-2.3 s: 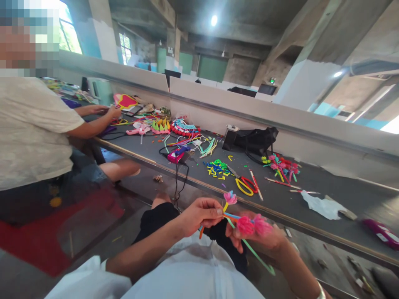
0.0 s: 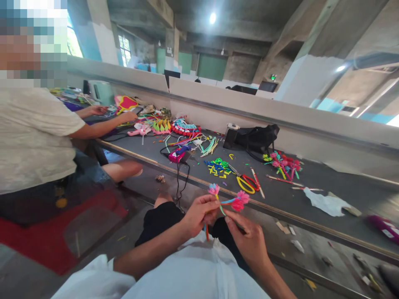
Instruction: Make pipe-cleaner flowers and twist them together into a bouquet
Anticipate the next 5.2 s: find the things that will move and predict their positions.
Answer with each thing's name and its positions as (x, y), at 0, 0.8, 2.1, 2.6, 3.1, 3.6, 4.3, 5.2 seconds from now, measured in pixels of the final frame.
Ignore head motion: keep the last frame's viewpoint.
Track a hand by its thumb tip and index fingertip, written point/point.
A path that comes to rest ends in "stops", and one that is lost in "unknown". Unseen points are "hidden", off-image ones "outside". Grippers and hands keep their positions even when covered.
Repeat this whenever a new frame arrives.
pink pipe-cleaner flower bouquet with green wrap: (222, 203) (232, 224) (234, 219) (228, 213) (224, 208) (231, 215) (227, 206) (228, 207)
left hand: (222, 203)/(215, 208) (227, 225)/(224, 229) (228, 215)/(224, 220) (227, 213)/(223, 220) (223, 205)/(219, 210) (228, 216)/(222, 222) (229, 206)/(224, 213) (228, 207)/(223, 214)
right hand: (228, 220)/(222, 213) (228, 210)/(225, 212) unknown

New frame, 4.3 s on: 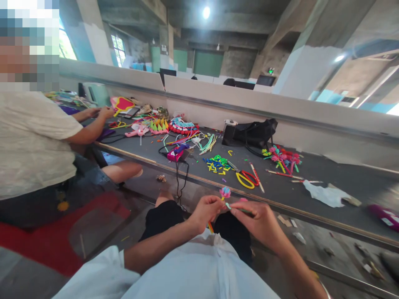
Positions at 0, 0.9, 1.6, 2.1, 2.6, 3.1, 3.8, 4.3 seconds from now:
right hand: (232, 211)/(227, 210) (233, 204)/(232, 208) (227, 200)/(229, 204) (230, 198)/(229, 199) (229, 197)/(226, 196) (223, 206)/(222, 209) (224, 212)/(222, 207) (229, 209)/(228, 211)

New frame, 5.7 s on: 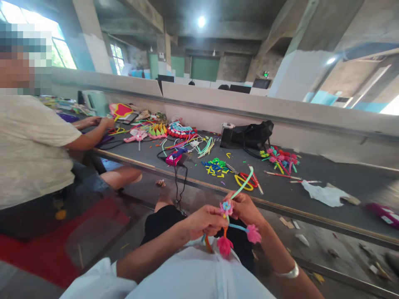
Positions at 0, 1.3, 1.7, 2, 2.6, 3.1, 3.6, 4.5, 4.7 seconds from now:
pink pipe-cleaner flower bouquet with green wrap: (229, 226) (223, 208) (224, 209) (221, 204) (221, 209) (220, 222) (217, 209) (222, 210) (228, 217)
left hand: (229, 225)/(220, 224) (221, 205)/(213, 208) (221, 208)/(212, 211) (220, 204)/(214, 206) (221, 208)/(217, 209) (224, 218)/(218, 220) (218, 208)/(212, 207) (219, 209)/(208, 211) (226, 215)/(213, 216)
right hand: (228, 201)/(226, 204) (230, 213)/(231, 219) (229, 205)/(227, 210) (239, 212)/(236, 225) (222, 212)/(221, 219) (227, 207)/(223, 211) (221, 207)/(219, 208) (225, 213)/(225, 204) (228, 214)/(232, 196)

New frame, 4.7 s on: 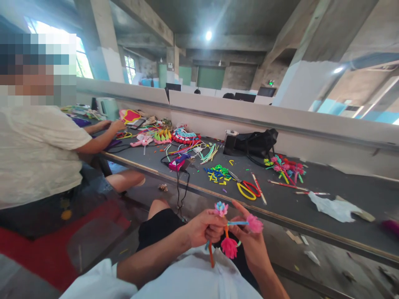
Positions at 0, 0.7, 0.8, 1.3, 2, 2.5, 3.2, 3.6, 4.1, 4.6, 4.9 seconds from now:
pink pipe-cleaner flower bouquet with green wrap: (229, 226) (227, 234) (228, 236) (228, 239) (224, 181) (222, 164) (224, 167) (225, 168) (224, 170) (224, 175) (225, 178)
left hand: (227, 224)/(213, 224) (229, 240)/(218, 231) (229, 242)/(220, 235) (231, 239)/(223, 236) (226, 179)/(221, 183) (222, 161)/(216, 165) (224, 165)/(221, 168) (225, 166)/(223, 169) (223, 168)/(221, 169) (224, 172)/(223, 176) (226, 177)/(223, 182)
right hand: (229, 224)/(234, 204) (232, 224)/(230, 222) (232, 225)/(230, 225) (231, 223)/(231, 227) (231, 178)/(232, 181) (226, 168)/(225, 170) (230, 171)/(227, 168) (228, 172)/(226, 170) stops

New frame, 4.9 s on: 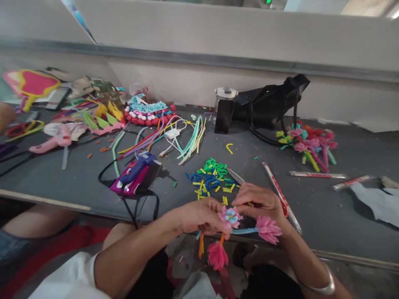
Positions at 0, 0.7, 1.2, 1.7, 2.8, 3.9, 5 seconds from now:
pink pipe-cleaner flower bouquet with green wrap: (230, 228) (235, 227) (231, 213) (223, 196) (235, 226) (220, 192) (224, 196)
left hand: (233, 232)/(225, 233) (236, 229)/(228, 229) (238, 210)/(227, 213) (223, 196)/(216, 194) (239, 225)/(229, 224) (220, 192)/(209, 196) (222, 209)/(225, 199)
right hand: (234, 210)/(233, 207) (239, 211)/(239, 211) (246, 221)/(243, 224) (238, 208)/(233, 210) (247, 209)/(247, 209) (241, 201)/(238, 199) (241, 196)/(237, 199)

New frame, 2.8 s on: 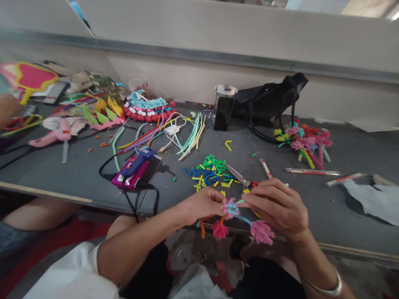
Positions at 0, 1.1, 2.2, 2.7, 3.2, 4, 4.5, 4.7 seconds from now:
pink pipe-cleaner flower bouquet with green wrap: (232, 217) (218, 185) (222, 189) (222, 193) (223, 194) (215, 182) (223, 194) (222, 192)
left hand: (235, 216)/(226, 215) (218, 185)/(208, 189) (220, 201)/(223, 192) (222, 210)/(225, 200) (222, 207)/(225, 198) (217, 182)/(216, 188) (227, 197)/(225, 199) (225, 195)/(221, 194)
right hand: (244, 201)/(243, 200) (238, 194)/(235, 191) (239, 189)/(234, 192) (227, 192)/(226, 191) (237, 200)/(233, 204) (229, 230)/(231, 241) (226, 197)/(222, 188) (224, 196)/(220, 190)

